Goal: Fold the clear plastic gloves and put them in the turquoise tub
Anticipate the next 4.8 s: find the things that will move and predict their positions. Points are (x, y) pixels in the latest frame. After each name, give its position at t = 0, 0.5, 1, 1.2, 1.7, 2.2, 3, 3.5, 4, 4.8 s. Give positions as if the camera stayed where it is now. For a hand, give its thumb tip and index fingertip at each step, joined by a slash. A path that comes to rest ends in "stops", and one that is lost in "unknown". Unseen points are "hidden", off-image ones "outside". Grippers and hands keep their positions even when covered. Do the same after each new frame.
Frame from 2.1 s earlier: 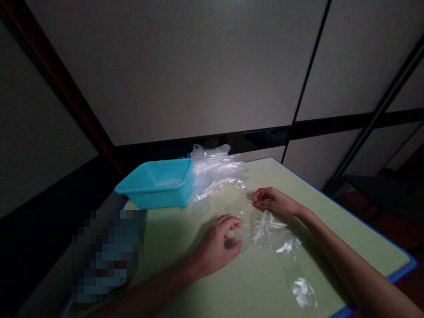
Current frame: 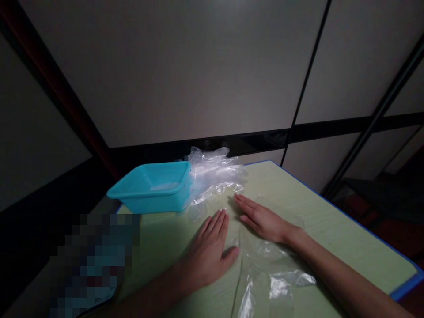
clear plastic glove: (266, 252) (263, 257) (263, 253) (263, 248) (258, 237) (253, 227) (255, 230) (254, 228) (254, 225) (257, 223)
right hand: (240, 220)/(233, 201) (233, 233)/(224, 209) (242, 238)/(231, 211) (251, 224)/(241, 202) (251, 210)/(249, 193) (253, 205)/(255, 189) (238, 224)/(233, 205) (260, 208)/(258, 190) (261, 206)/(259, 189) unknown

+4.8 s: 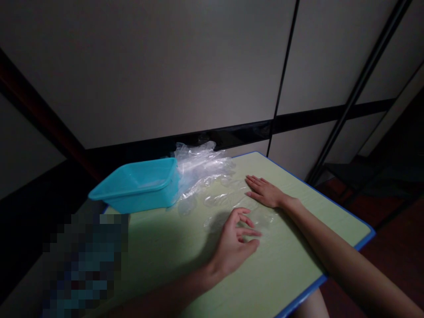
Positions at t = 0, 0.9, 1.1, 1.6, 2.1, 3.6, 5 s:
clear plastic glove: (241, 208) (243, 214) (245, 215) (245, 215) (245, 217) (256, 213) (255, 214)
left hand: (255, 243)/(250, 216) (269, 286)/(280, 247) outside/(284, 259) (267, 316)/(283, 264) (268, 291)/(284, 266) (266, 253)/(249, 215) (270, 263)/(248, 217)

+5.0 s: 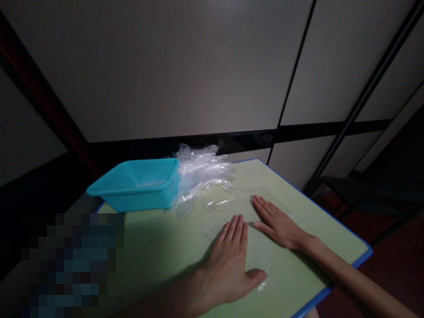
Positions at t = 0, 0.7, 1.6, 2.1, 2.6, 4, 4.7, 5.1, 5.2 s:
clear plastic glove: (254, 223) (256, 222) (256, 224) (257, 222) (256, 223) (243, 230) stops
right hand: (253, 225)/(252, 201) (277, 205)/(277, 191) (266, 234)/(272, 206) (295, 213)/(301, 199) (301, 214)/(301, 199) (241, 215)/(241, 198) (240, 217)/(240, 198) (261, 207)/(260, 192) (265, 205)/(265, 190)

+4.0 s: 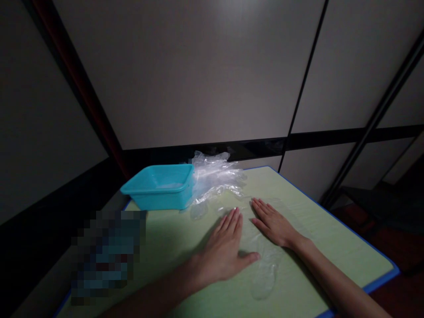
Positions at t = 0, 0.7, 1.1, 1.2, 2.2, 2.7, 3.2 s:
left hand: (261, 267)/(245, 221) (248, 249)/(232, 213) (249, 250)/(232, 213) (249, 248)/(232, 214) (246, 245)/(232, 215) (246, 246)/(232, 214) (241, 212)/(237, 198)
right hand: (252, 220)/(251, 203) (250, 222)/(250, 204) (271, 213)/(270, 198) (276, 212)/(276, 197) (276, 217)/(273, 201) (240, 215)/(240, 197) (240, 215)/(240, 198)

